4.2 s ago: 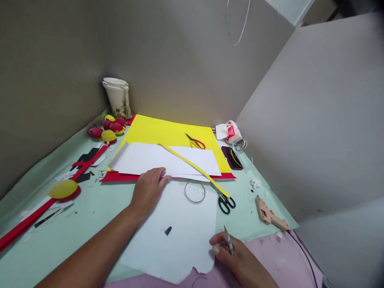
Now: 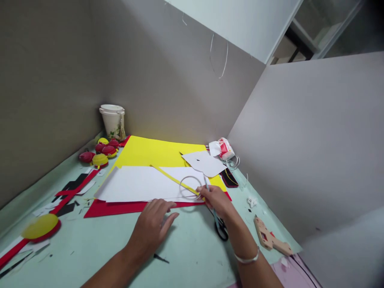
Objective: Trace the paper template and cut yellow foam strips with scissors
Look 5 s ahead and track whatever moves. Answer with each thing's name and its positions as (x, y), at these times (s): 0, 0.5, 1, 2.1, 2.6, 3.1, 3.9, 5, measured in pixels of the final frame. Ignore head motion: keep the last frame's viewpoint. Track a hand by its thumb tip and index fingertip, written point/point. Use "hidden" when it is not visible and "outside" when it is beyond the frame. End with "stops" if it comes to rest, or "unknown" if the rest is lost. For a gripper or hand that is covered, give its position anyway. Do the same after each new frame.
light blue pencil: (209, 194) (226, 185) (207, 185) (193, 182) (177, 199) (172, 204) stops
metal ring: (190, 187) (219, 169) (206, 173) stops
narrow yellow strip with white back: (186, 186) (186, 186) (188, 191) (189, 201) stops
long white sheet with folded end: (106, 184) (106, 184) (106, 184) (106, 184) (106, 184) (106, 184) (165, 195) (185, 203)
long flat white sheet: (157, 184) (157, 184) (157, 184) (157, 184) (161, 186) (162, 190) (166, 192) (189, 197)
left hand: (175, 214)/(175, 208) (169, 210)/(170, 212) (166, 208)/(168, 212) (155, 199)/(157, 198) (151, 200)/(152, 200) (134, 193)/(137, 191) (101, 196)/(107, 182) (133, 193)/(129, 187)
right hand: (198, 187)/(199, 196) (220, 169)/(219, 170) (200, 189)/(203, 190) (187, 191)/(189, 190) (172, 202)/(172, 193) (174, 204)/(171, 201) (168, 208)/(169, 199) (165, 209)/(166, 198)

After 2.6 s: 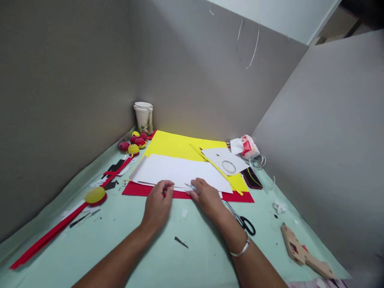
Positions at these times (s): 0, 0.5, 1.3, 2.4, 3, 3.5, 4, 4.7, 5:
light blue pencil: (196, 190) (191, 193) (191, 196) (190, 195) (187, 196) (187, 195) (187, 195) (196, 188) (201, 160)
long white sheet with folded end: (139, 170) (139, 170) (185, 184) (204, 194) (198, 194) (193, 191) (191, 192) (184, 184) (186, 184)
long flat white sheet: (182, 174) (183, 177) (186, 180) (208, 188) (205, 188) (206, 187) (205, 188) (211, 181) (200, 164)
left hand: (172, 186)/(173, 186) (159, 177)/(161, 176) (134, 177)/(138, 166) (158, 177)/(155, 172) (151, 176)/(150, 174) (150, 174)/(149, 172) (150, 173)/(154, 180) (145, 172)/(151, 178) (143, 171)/(148, 178)
right hand: (191, 192)/(191, 183) (193, 193)/(190, 191) (187, 196)/(188, 189) (184, 197)/(185, 187) (182, 202)/(182, 189) (182, 201)/(182, 188) (183, 200)/(181, 190) (198, 187)/(193, 179) (204, 165)/(202, 163)

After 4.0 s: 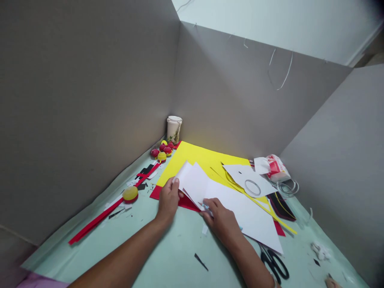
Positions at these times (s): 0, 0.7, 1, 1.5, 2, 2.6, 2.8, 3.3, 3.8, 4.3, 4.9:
light blue pencil: (209, 208) (221, 203) (228, 173) (234, 154) (220, 171) (257, 212) (266, 239) (248, 236) (250, 223) (252, 186) (282, 170)
narrow yellow strip with white back: (253, 199) (253, 199) (253, 199) (253, 199) (253, 199) (253, 199) (253, 199) (253, 199) (253, 199) (262, 186) (255, 168)
long white sheet with folded end: (216, 205) (208, 196) (211, 196) (216, 201) (213, 202) (226, 223) (232, 251) (229, 262) (221, 251) stops
long flat white sheet: (233, 203) (241, 197) (230, 178) (227, 157) (218, 167) (223, 179) stops
left hand: (180, 178)/(182, 186) (175, 177)/(178, 184) (173, 175)/(176, 183) (173, 174)/(175, 184) (171, 174)/(172, 182) (170, 170)/(176, 175) (182, 177)/(184, 180) (202, 209)/(205, 203) (206, 223)/(199, 199) (207, 223)/(200, 200) unknown
right hand: (206, 212)/(203, 201) (222, 201)/(218, 192) (230, 179)/(228, 177) (232, 155)/(228, 156) (219, 171)/(214, 165) (235, 200)/(243, 210) (244, 228)/(255, 242) (237, 237)/(251, 247) (243, 225)/(250, 233) (252, 189)/(253, 184) (270, 172)/(272, 167)

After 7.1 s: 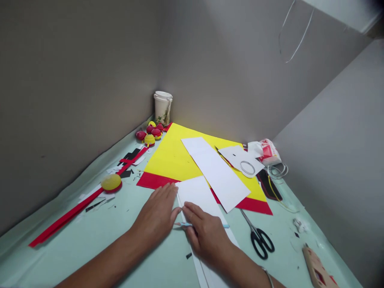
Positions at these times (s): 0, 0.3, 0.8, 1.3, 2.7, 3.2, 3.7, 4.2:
right hand: (189, 229)/(181, 209) (188, 230)/(180, 209) (188, 230)/(179, 211) (189, 230)/(179, 211) (192, 230)/(179, 218) stops

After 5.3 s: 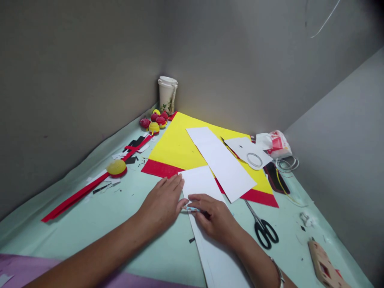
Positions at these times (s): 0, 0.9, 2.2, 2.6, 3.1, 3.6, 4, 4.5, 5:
light blue pencil: (196, 210) (200, 205) (198, 198) (195, 211) (194, 212) (194, 209) (193, 207) (192, 206) (210, 181)
narrow yellow strip with white back: (197, 238) (196, 236) (210, 230) (204, 233) (202, 237) (196, 236) (196, 236) (196, 234) (195, 229)
left hand: (184, 198)/(184, 182) (185, 201)/(184, 182) (188, 205)/(183, 173) (184, 204)/(184, 175) (183, 203)/(184, 174) (180, 200)/(182, 175) (178, 198)/(180, 182) (182, 201)/(190, 188) (188, 199)/(186, 178)
right hand: (198, 213)/(185, 208) (200, 207)/(191, 203) (199, 203)/(198, 201) (193, 211)/(184, 198) (192, 216)/(183, 199) (194, 212)/(182, 201) (192, 212)/(180, 197) (194, 209)/(177, 197) (206, 182)/(201, 173)

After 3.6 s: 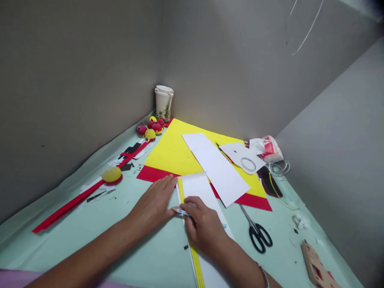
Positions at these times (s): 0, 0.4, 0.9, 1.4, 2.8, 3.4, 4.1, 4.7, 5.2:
light blue pencil: (190, 215) (189, 213) (188, 212) (205, 186) (190, 193) stops
narrow yellow strip with white back: (191, 242) (192, 243) (192, 241) (191, 236) (190, 219) (189, 219) (187, 220) (190, 227) (190, 228)
long white sheet with folded end: (208, 230) (208, 230) (208, 230) (209, 232) (203, 209) (202, 207) (205, 215) stops
left hand: (176, 207)/(178, 181) (174, 204)/(176, 188) (178, 207)/(186, 194) (184, 205)/(182, 184) (175, 191)/(180, 175) stops
right hand: (189, 218)/(178, 207) (188, 218)/(175, 204) (190, 215)/(173, 204) (202, 188)/(197, 179) (188, 194)/(179, 187) stops

